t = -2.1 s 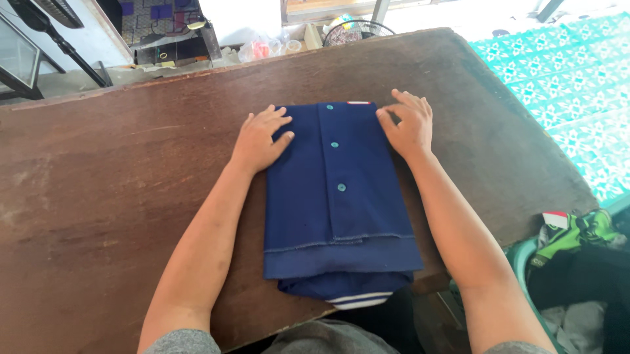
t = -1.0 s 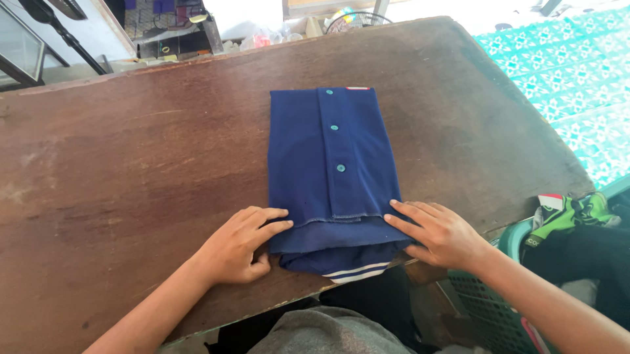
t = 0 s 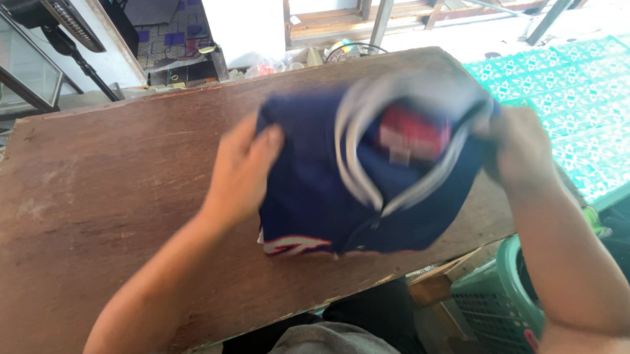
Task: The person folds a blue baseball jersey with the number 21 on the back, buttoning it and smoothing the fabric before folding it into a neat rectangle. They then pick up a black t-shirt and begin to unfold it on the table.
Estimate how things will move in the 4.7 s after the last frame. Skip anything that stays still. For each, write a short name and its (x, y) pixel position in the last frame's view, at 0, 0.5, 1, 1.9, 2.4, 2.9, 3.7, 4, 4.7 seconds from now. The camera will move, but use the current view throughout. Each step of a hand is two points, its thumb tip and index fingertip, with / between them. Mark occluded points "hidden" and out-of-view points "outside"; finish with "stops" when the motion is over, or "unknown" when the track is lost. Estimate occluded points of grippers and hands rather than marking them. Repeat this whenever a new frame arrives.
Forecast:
blue baseball jersey: (359, 177) (343, 183) (343, 179) (344, 179) (345, 179) (345, 174) (344, 175) (344, 175) (353, 167)
left hand: (277, 135)/(291, 123) (280, 122)/(269, 107) (290, 134)/(280, 128) (288, 133)/(279, 125) (288, 133)/(277, 129) (287, 132)/(276, 130) (340, 191)/(339, 155) (345, 193)/(340, 157) (360, 180)/(350, 146)
right hand: (486, 122)/(471, 135) (366, 117)/(375, 105) (375, 120)/(387, 121) (381, 121)/(384, 112) (386, 121)/(394, 112) (382, 125)/(394, 110) (353, 139)/(367, 111) (354, 139)/(366, 111) (388, 137)/(388, 122)

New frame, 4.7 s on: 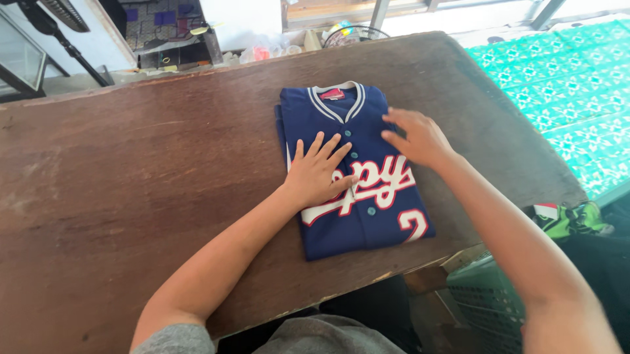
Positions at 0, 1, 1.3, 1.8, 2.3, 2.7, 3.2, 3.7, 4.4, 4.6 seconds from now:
blue baseball jersey: (349, 169) (410, 108) (430, 88) (451, 74) (449, 72) stops
black printed t-shirt: (596, 261) (596, 261) (596, 261) (596, 261) (596, 261) (596, 261) (604, 288) (581, 276) (580, 242) (598, 226)
left hand: (356, 181)/(347, 144) (395, 148)/(384, 120) (416, 124)/(406, 96) (433, 104)/(424, 77) (429, 104)/(416, 84) (481, 137)/(480, 118) (601, 257)/(601, 232) (567, 194)/(558, 199) (580, 230)/(595, 214) (600, 218)/(603, 207)
right hand: (386, 134)/(387, 117) (427, 147)/(447, 125) (453, 141)/(469, 125) (461, 141)/(480, 115) (459, 140)/(475, 114) (499, 186)/(512, 161) outside (628, 226)/outside (599, 236)/outside (581, 240)/outside

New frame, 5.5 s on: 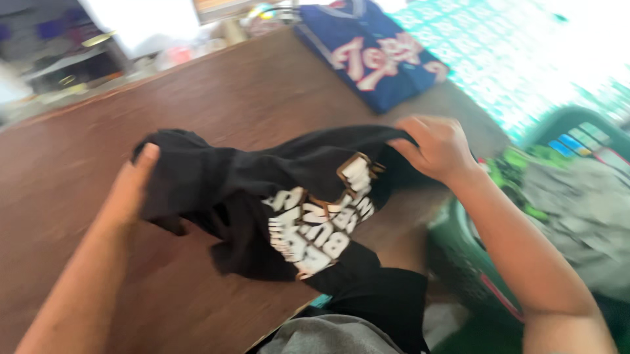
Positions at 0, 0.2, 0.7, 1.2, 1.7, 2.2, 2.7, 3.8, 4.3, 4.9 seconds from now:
black printed t-shirt: (290, 202) (265, 200) (286, 191) (283, 192) (272, 190) (258, 178) (264, 173) (259, 155) (256, 152) (252, 162)
left hand: (145, 146)/(172, 152) (42, 168)/(72, 165) (166, 220)/(138, 187) (153, 215)/(140, 185) (119, 202)/(103, 199) (23, 200)/(46, 205) (151, 214)/(135, 184) (135, 201)/(114, 177) (50, 199)/(52, 195) (145, 201)/(139, 197)
right hand: (394, 145)/(402, 130) (299, 108)/(306, 83) (240, 183)/(236, 164) (244, 183)/(239, 164) (241, 248)/(231, 209) (260, 156)/(251, 144) (227, 216)/(227, 184) (272, 131)/(275, 125) (302, 109)/(300, 104) (261, 131)/(271, 121)

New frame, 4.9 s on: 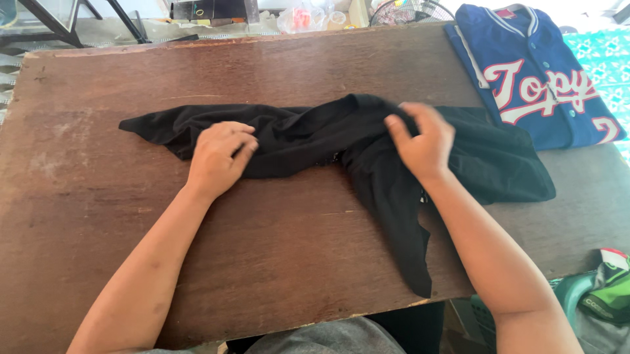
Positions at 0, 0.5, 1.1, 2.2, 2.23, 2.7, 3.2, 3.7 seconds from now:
black printed t-shirt: (359, 143) (352, 141) (346, 139) (225, 100) (229, 94) (298, 152) (306, 148) (305, 150)
left hand: (255, 144)/(253, 139) (245, 136)/(232, 121) (227, 123)/(221, 121) (210, 121)/(167, 96) (214, 124)/(170, 100) (269, 175)/(278, 167) (250, 152)/(253, 152) (272, 188)/(261, 180)
right hand: (389, 116)/(402, 109) (369, 142)/(389, 129) (355, 161)/(369, 128) (315, 16)/(277, 2) (336, 11)/outside (418, 116)/(437, 105) (429, 124)/(453, 114) (426, 123)/(451, 112)

